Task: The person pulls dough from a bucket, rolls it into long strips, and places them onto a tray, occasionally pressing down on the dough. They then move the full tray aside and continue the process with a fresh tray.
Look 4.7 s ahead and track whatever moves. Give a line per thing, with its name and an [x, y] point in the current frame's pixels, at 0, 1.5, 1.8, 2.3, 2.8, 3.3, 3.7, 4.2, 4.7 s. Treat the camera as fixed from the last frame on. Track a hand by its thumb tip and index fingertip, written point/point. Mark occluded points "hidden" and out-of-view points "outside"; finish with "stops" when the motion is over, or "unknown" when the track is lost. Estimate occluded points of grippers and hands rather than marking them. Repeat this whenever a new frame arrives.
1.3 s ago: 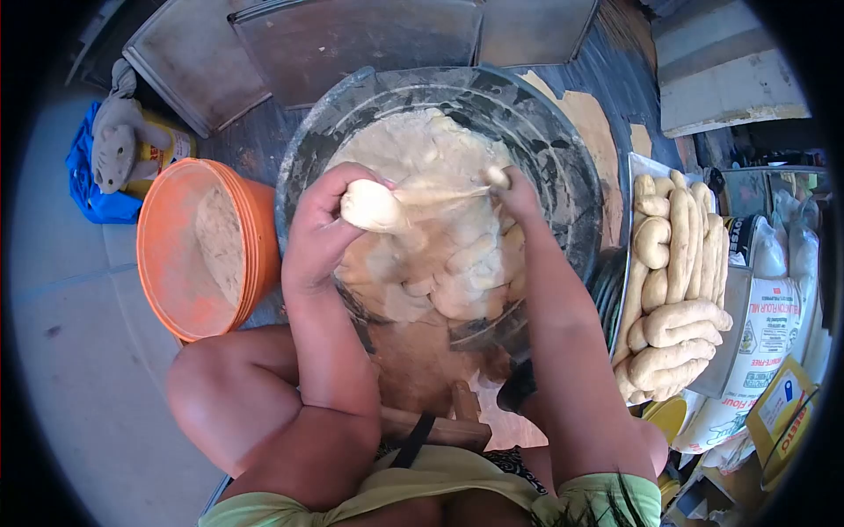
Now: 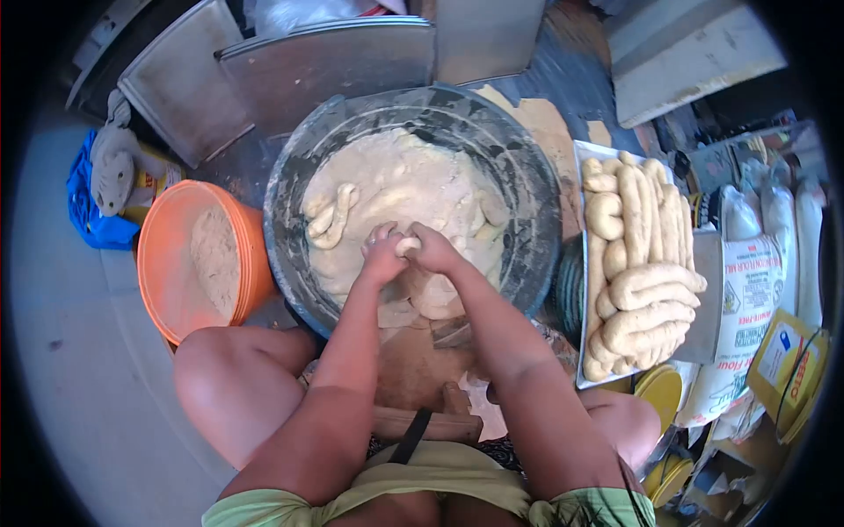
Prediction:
long dough strip: [332, 217] [346, 227] [342, 233] [393, 236] [393, 252] [455, 242] [599, 276] [638, 243] [684, 229]
left hand: [406, 261]/[402, 231] [400, 251]/[381, 229] [396, 266]/[382, 243] [413, 257]/[401, 225] [410, 271]/[390, 236] [467, 240]/[452, 189] [490, 289]/[487, 265] [533, 204]/[541, 189] [669, 235]/[670, 214]
right hand: [408, 251]/[409, 232] [461, 212]/[451, 190] [352, 221]/[354, 204] [445, 203]/[462, 176] [444, 242]/[450, 231] [464, 253]/[462, 231] [712, 250]/[716, 223] [685, 249]/[682, 225] [706, 183]/[698, 169]

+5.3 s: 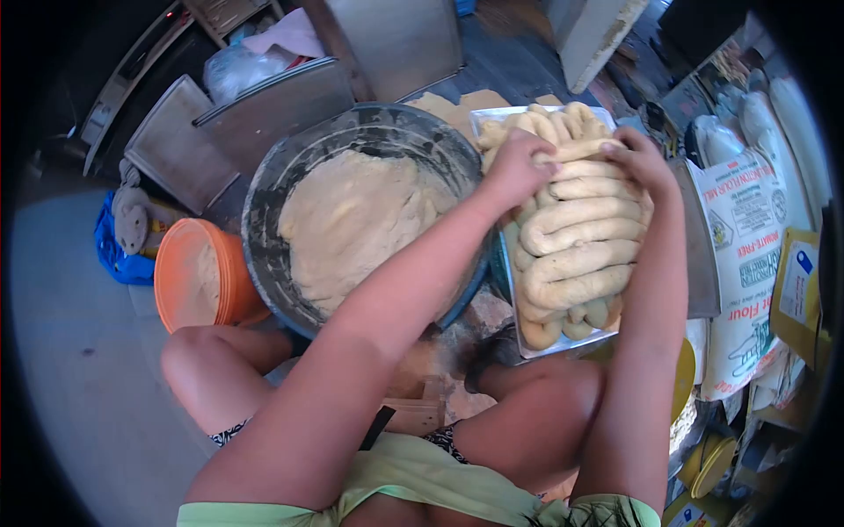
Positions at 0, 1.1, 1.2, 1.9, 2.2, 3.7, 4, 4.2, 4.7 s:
short dough strip: hidden [388, 274] [386, 252] [564, 125] [555, 135] [570, 134] stops
thin dough strip: hidden hidden hidden hidden hidden [413, 253] [393, 230] [423, 233] [435, 225]
left hand: [555, 157]/[547, 142] [378, 269]/[366, 253] [378, 249]/[372, 240] [533, 136]/[537, 116] [530, 165]/[536, 149] [369, 256]/[373, 250] [365, 263]/[374, 239] [363, 243]/[361, 222] [349, 225]/[339, 215]
right hand: [604, 148]/[610, 146] [389, 266]/[392, 249] [378, 249]/[382, 237] [592, 112]/[590, 94] [582, 136]/[569, 121] [421, 252]/[419, 245] [352, 227]/[354, 218] [410, 233]/[411, 210] [381, 225]/[387, 206]

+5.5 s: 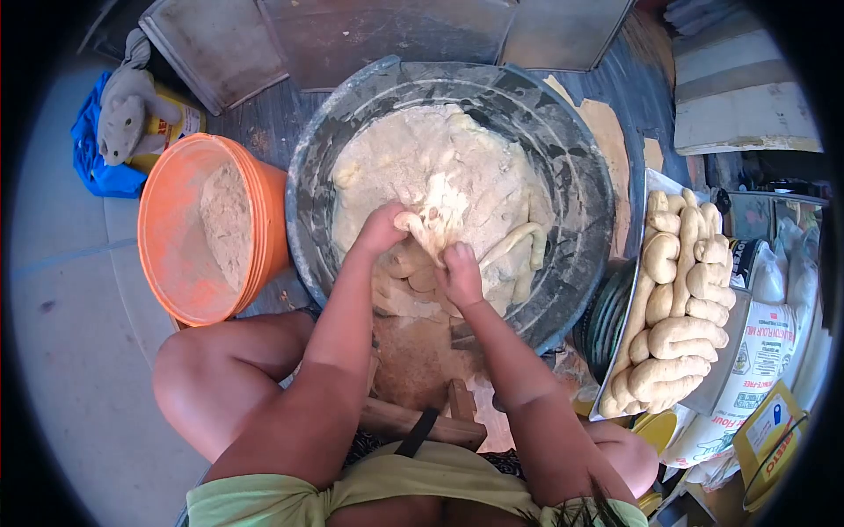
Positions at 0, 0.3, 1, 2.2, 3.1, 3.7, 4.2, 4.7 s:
extra-long dough strip: [422, 233] [406, 212] [468, 232] [449, 217] [465, 257] [558, 429] [439, 368] [734, 451]
left hand: [408, 226]/[409, 204] [385, 222]/[387, 210] [418, 247]/[418, 225] [382, 241]/[365, 206] [467, 201]/[465, 178] [674, 441]/[644, 399] outside/[466, 520] unknown
right hand: [442, 265]/[443, 254] [445, 224]/[459, 196] [497, 246]/[489, 222] [448, 234]/[457, 209] [477, 281]/[489, 234] [587, 492]/[657, 309] [546, 315]/[538, 302] [538, 445]/[538, 422]

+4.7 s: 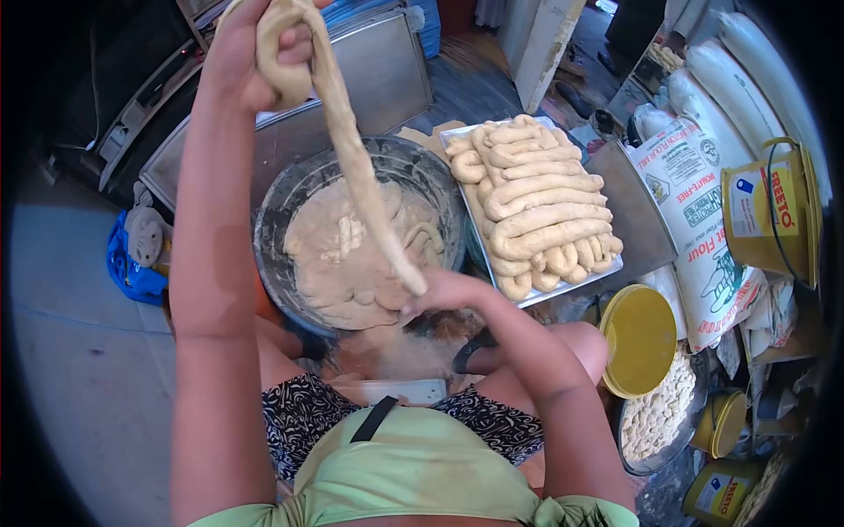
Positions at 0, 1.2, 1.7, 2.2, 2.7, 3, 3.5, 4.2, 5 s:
extra-long dough strip: [346, 145] [592, 186] [578, 186] [577, 181] [575, 171] stops
dough strip: hidden hidden hidden hidden hidden hidden hidden [350, 225] [329, 150]
left hand: outside [590, 169]/[572, 151] [550, 127]/[530, 105] [562, 118]/[543, 104] [397, 206]/[378, 197] [348, 283]/[342, 285] [357, 283]/[340, 282] [361, 285]/[352, 285] [278, 225]/[280, 229]
right hand: [410, 309]/[404, 294] [603, 195]/[609, 174] [611, 240]/[610, 217] [590, 223]/[602, 192] [549, 178]/[560, 144] [409, 233]/[401, 209] [393, 209]/[407, 207] [356, 232]/[354, 227] [352, 111]/[354, 104]

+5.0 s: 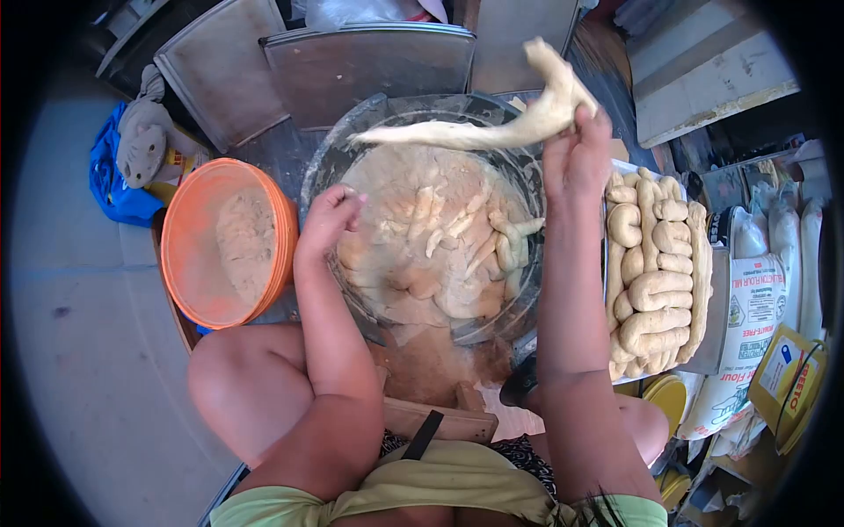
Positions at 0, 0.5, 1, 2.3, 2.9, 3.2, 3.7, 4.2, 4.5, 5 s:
dough strip: [508, 132] [452, 211] [459, 234] [442, 273] [484, 320] [694, 277] [695, 284] stops
left hand: [363, 196]/[363, 200] [413, 239]/[409, 238] [432, 252]/[430, 260] [427, 237]/[449, 258] [486, 173]/[502, 185] [716, 179]/[697, 189] [655, 277]/[658, 251] [460, 297]/[444, 285] [451, 237]/[449, 217] [432, 258]/[427, 243]
right hand: [580, 106]/[580, 94] [468, 237]/[469, 214] [458, 263]/[480, 242] [446, 277]/[439, 249] [493, 410]/[486, 364] [705, 373]/[730, 330] [691, 339]/[700, 317] [652, 308]/[661, 281] [627, 316]/[632, 287] [591, 312]/[589, 285]

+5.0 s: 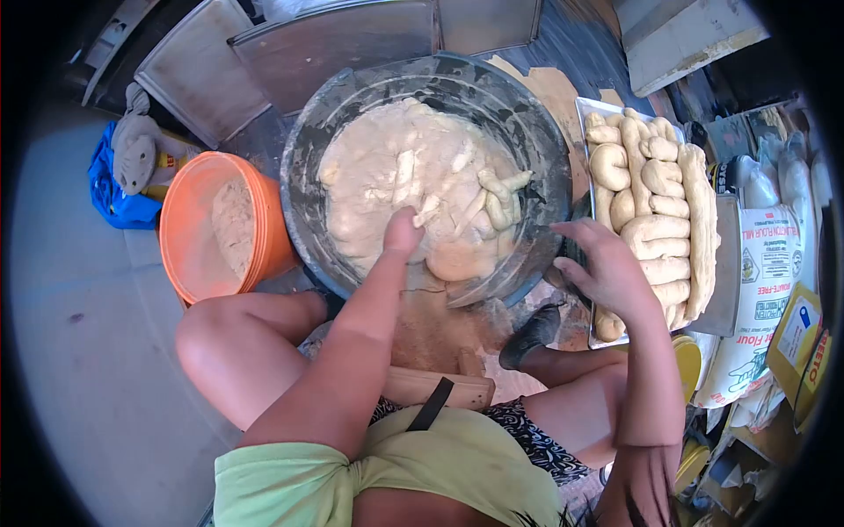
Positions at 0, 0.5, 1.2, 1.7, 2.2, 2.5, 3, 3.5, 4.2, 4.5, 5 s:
thin dough strip: [500, 190] [500, 190] [500, 190] [500, 190] [500, 190] [500, 190] [500, 190] [500, 190] [498, 190] [497, 186] [468, 137]
long dough strip: [425, 211] [326, 197] [407, 195] [409, 213] [630, 199] [670, 225] [671, 210] [685, 214] [681, 222] stops
left hand: [416, 221]/[409, 207] [301, 201]/[296, 190] [347, 183]/[325, 170] [420, 243]/[416, 209] [453, 252]/[450, 236] [555, 183]/[549, 173] [680, 149]/[678, 128] [704, 196]/[702, 197] [411, 226]/[411, 228] [408, 199]/[406, 194] [409, 187]/[406, 177]
right hand: [567, 258]/[563, 228] [383, 244]/[393, 202] [472, 229]/[483, 210] [441, 248]/[432, 236] [818, 268]/[816, 216] [792, 311]/[792, 286] [702, 284]/[714, 264] [705, 235]/[713, 206] [491, 165]/[497, 148] [475, 186]/[480, 178] [447, 69]/[484, 28]

